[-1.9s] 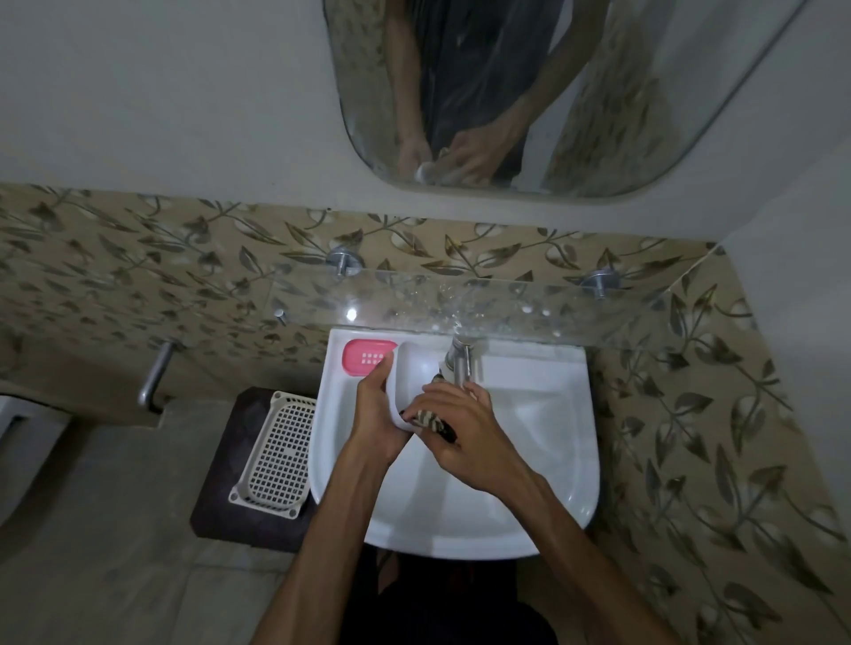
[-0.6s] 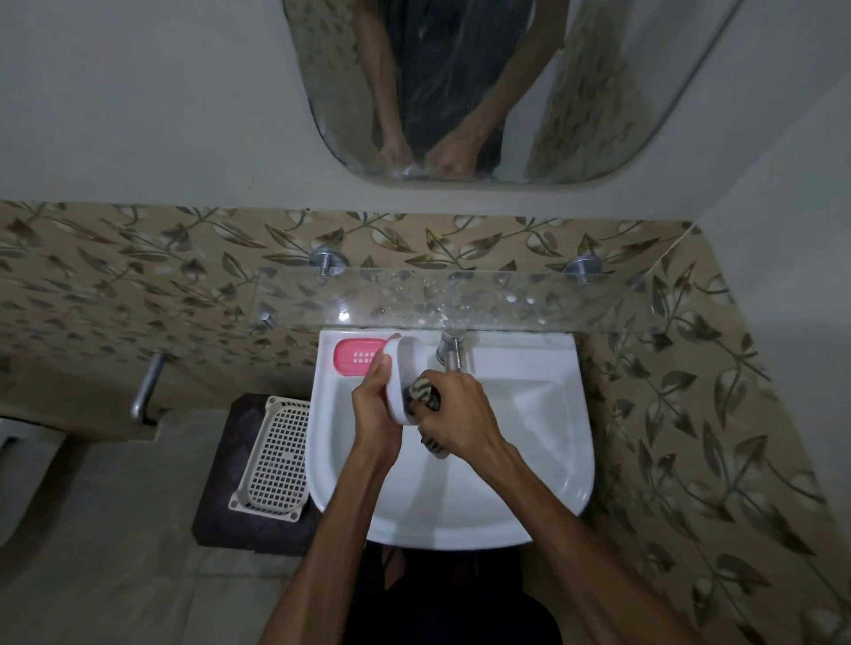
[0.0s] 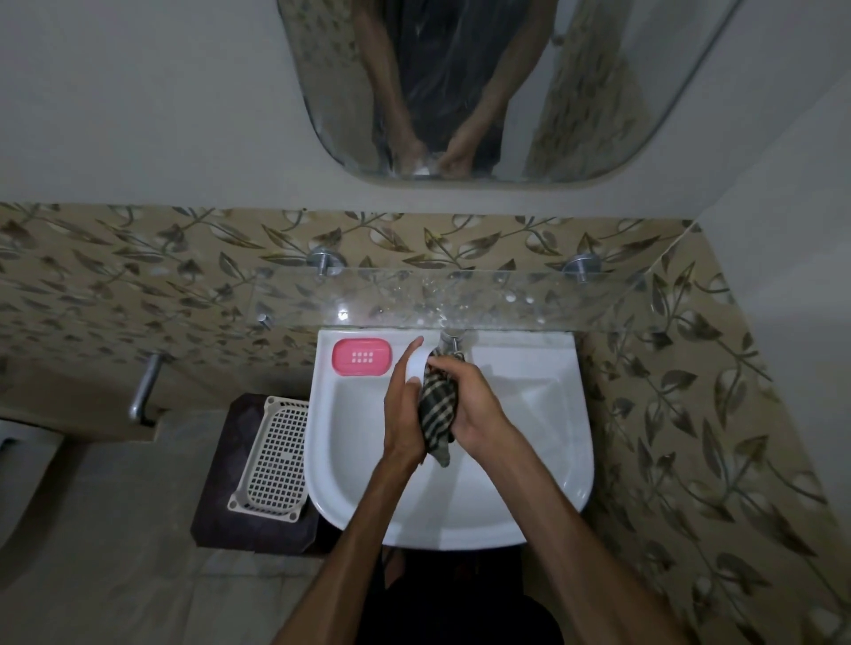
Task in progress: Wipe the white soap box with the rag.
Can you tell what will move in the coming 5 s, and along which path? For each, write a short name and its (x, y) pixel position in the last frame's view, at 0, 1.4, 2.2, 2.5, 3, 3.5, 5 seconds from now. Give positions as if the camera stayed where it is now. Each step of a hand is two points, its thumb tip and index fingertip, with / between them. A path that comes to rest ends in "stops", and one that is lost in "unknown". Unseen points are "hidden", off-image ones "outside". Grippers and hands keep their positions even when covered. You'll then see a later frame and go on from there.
white soap box: (419, 363) (399, 377) (416, 393) (419, 382) (412, 378) (410, 383) (419, 382)
checkered rag: (437, 404) (420, 415) (446, 387) (442, 401) (437, 407) (443, 387) (443, 375)
left hand: (418, 378)/(422, 343) (398, 366)/(430, 370) (417, 396)/(431, 364) (420, 386)/(432, 344) (415, 355)/(440, 364) (416, 369)/(439, 357) (418, 374)/(436, 359)
right hand: (424, 362)/(416, 362) (400, 393)/(397, 381) (427, 360)/(431, 364) (431, 374)/(433, 359) (440, 418)/(419, 398) (427, 371)/(429, 361) (434, 373)/(427, 362)

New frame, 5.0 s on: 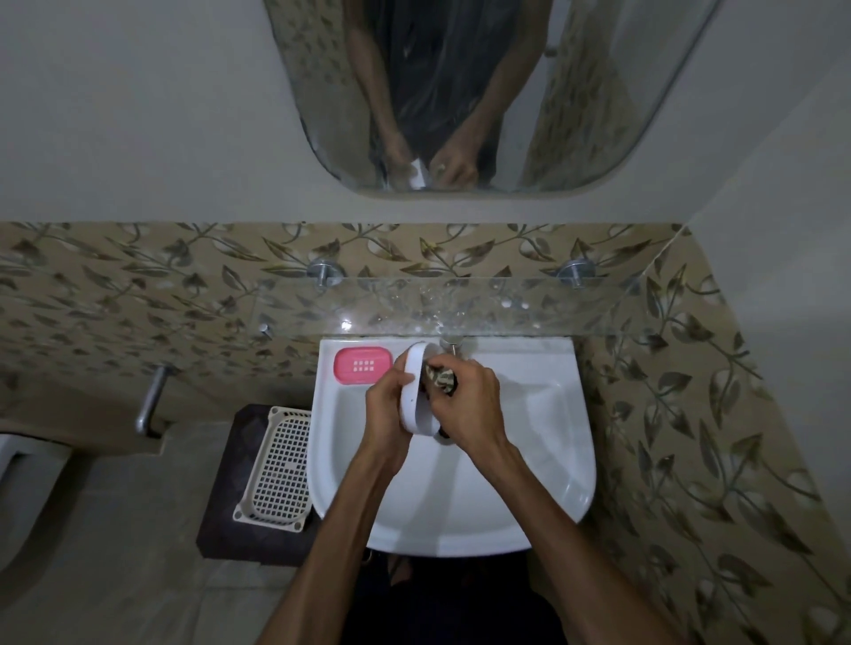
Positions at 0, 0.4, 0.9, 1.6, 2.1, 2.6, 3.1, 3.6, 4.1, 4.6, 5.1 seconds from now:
white soap box: (418, 388) (417, 364) (412, 350) (405, 371) (405, 380) (412, 403) (397, 393) (427, 411) (432, 407) (438, 403) (444, 399)
checkered rag: (440, 380) (436, 408) (435, 384) (429, 367) (425, 385) (435, 392) (449, 416) (469, 392) (439, 406) (450, 383) (471, 400)
left hand: (416, 381)/(434, 366) (411, 370)/(418, 331) (407, 341)/(425, 343) (392, 345)/(413, 340) (407, 348)/(440, 371) (423, 370)/(425, 358) (380, 377)/(401, 371) (416, 395)/(435, 381) (425, 399)/(442, 407) (428, 385)/(435, 387) (440, 378)/(429, 363)
right hand: (432, 379)/(425, 369) (427, 396)/(420, 393) (417, 342)/(419, 336) (424, 361)/(418, 348) (430, 385)/(412, 361) (435, 398)/(419, 385) (453, 383)/(452, 376) (453, 374)/(458, 370) (437, 410)/(430, 376) (437, 384)/(439, 360) (460, 350)/(458, 360)

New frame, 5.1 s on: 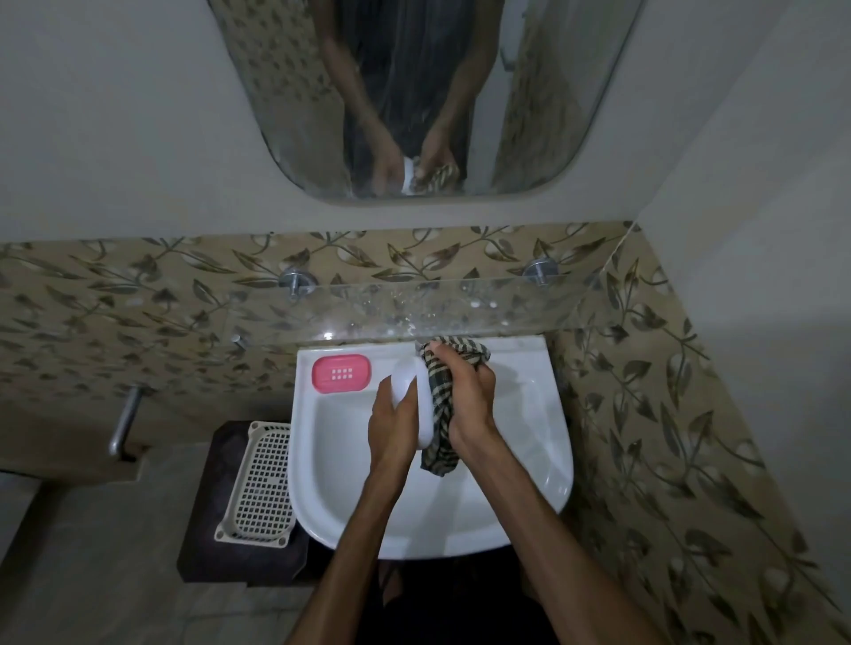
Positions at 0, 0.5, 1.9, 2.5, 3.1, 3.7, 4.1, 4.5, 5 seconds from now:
white soap box: (418, 398) (399, 384) (415, 416) (419, 375) (394, 377) (409, 371) (408, 389) (407, 387) (407, 379)
checkered rag: (443, 396) (437, 383) (425, 365) (442, 363) (432, 343) (437, 373) (435, 374) (435, 367) (432, 379)
left hand: (412, 377)/(402, 365) (403, 370)/(374, 349) (405, 360)/(434, 358) (430, 377)/(401, 332) (410, 366)/(395, 348) (422, 389)/(413, 356) (428, 412)/(435, 398) (423, 423)/(425, 411) (427, 405)/(423, 387)
right hand: (430, 349)/(428, 359) (413, 374)/(415, 368) (406, 355)/(418, 357) (420, 329)/(418, 351) (405, 335)/(406, 357) (419, 339)/(415, 354) (415, 355)/(422, 362) (413, 347)/(421, 357) (419, 331)/(422, 352)

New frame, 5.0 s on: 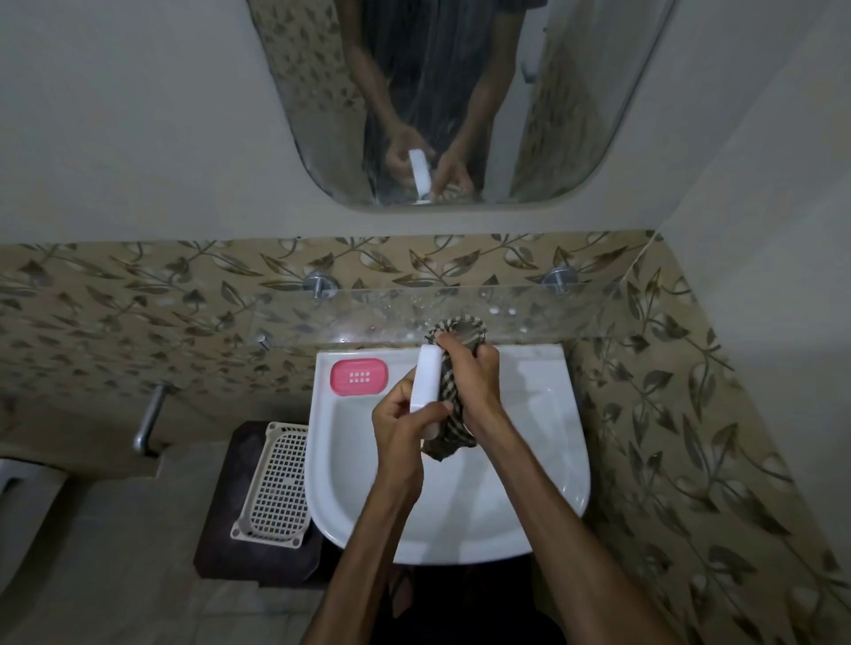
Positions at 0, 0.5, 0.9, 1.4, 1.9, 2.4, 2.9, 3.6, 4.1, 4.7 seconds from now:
white soap box: (427, 382) (428, 392) (421, 388) (420, 412) (412, 394) (408, 385) (415, 406) (411, 382) (394, 364) (399, 365)
checkered rag: (451, 383) (451, 394) (450, 387) (442, 383) (445, 393) (444, 383) (433, 360) (443, 362) (422, 352) (439, 370)
left hand: (446, 408)/(443, 391) (441, 421)/(447, 380) (435, 417)/(442, 374) (423, 365)/(433, 371) (414, 390)/(426, 366) (413, 407)/(421, 363) (426, 365)/(444, 359) (425, 420)/(420, 400) (380, 351)/(410, 341) (401, 381)/(415, 354)
right hand: (439, 335)/(441, 357) (430, 352)/(436, 368) (429, 351)/(431, 366) (418, 345)/(430, 368) (425, 350)/(433, 371) (431, 340)/(437, 364) (417, 356)/(432, 377) (425, 329)/(434, 350) (410, 353)/(416, 358) (419, 305)/(428, 325)

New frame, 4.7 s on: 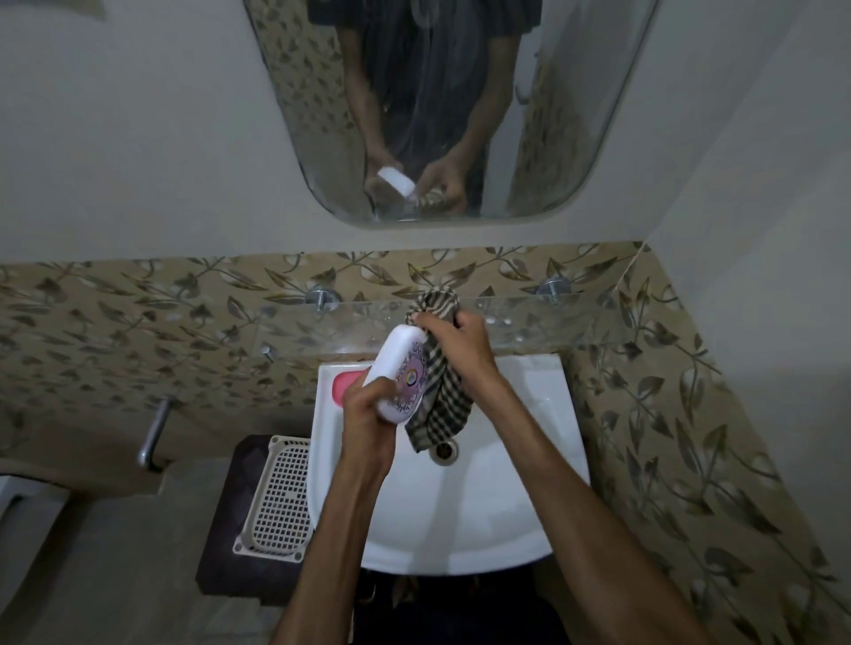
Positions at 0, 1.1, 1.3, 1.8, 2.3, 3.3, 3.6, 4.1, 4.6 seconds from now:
white soap box: (399, 372) (387, 368) (382, 353) (410, 357) (412, 427) (413, 457) (412, 465) (426, 442) (419, 445)
checkered rag: (437, 378) (432, 378) (427, 361) (437, 391) (461, 406) (464, 437) (457, 430) (455, 440) (506, 396)
left hand: (401, 387)/(414, 361) (390, 351)/(401, 351) (373, 330)/(396, 337) (417, 358)/(436, 357) (409, 412)/(422, 416) (426, 430)/(398, 423) (420, 439)/(396, 436) (431, 414)/(419, 416) (418, 405)/(418, 423)
right hand: (417, 315)/(426, 334) (420, 346)/(420, 362) (410, 361)/(411, 379) (429, 341)/(428, 351) (478, 364)/(463, 367) (475, 401)/(462, 410) (454, 425)/(451, 418) (433, 450)/(440, 428) (503, 387)/(511, 386)

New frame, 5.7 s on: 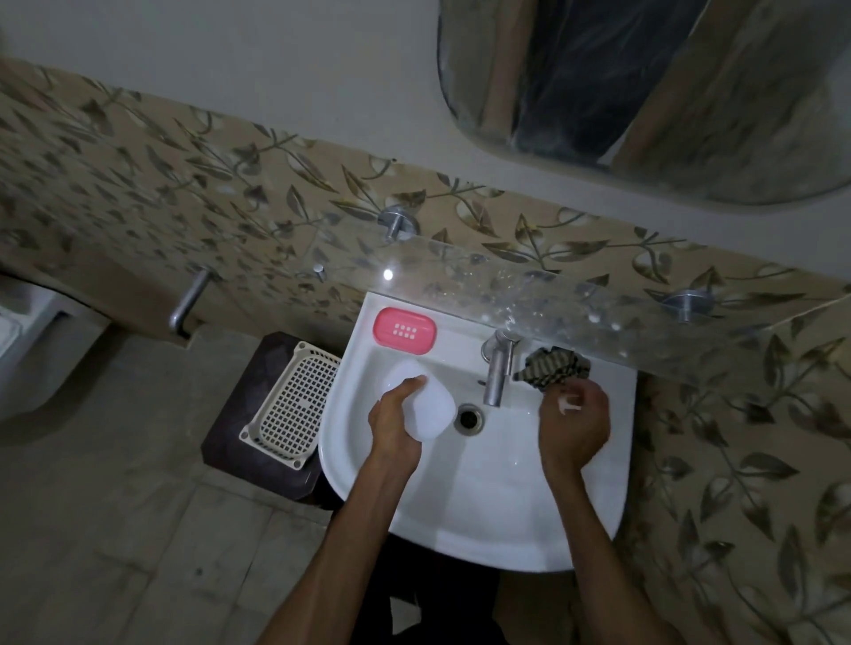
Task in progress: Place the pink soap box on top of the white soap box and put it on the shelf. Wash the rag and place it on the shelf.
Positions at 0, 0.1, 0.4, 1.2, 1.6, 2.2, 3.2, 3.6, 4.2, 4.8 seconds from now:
white soap box: (422, 402) (415, 398) (343, 374) (393, 383) (406, 372) (405, 380) hidden hidden hidden hidden
pink soap box: (404, 330) (404, 330) (391, 327) (414, 368) (427, 371) (429, 369) (488, 373) (546, 290) (537, 288) (527, 291)
left hand: (427, 383)/(420, 383) (416, 381)/(418, 379) (368, 392)/(368, 372) (390, 346)/(417, 352) (398, 343)/(429, 352) (401, 335)/(446, 348) (458, 373)/(474, 368) (496, 308)/(510, 283) (503, 292)/(485, 261) (450, 388)/(461, 381)
right hand: (551, 393)/(563, 384) (489, 391)/(488, 383) (397, 351)/(406, 309) (405, 378)/(414, 351) (410, 382)/(433, 350) (407, 386)/(442, 343) (489, 426)/(527, 344) (558, 340)/(588, 271) (563, 335)/(604, 279) (563, 345)/(577, 350)

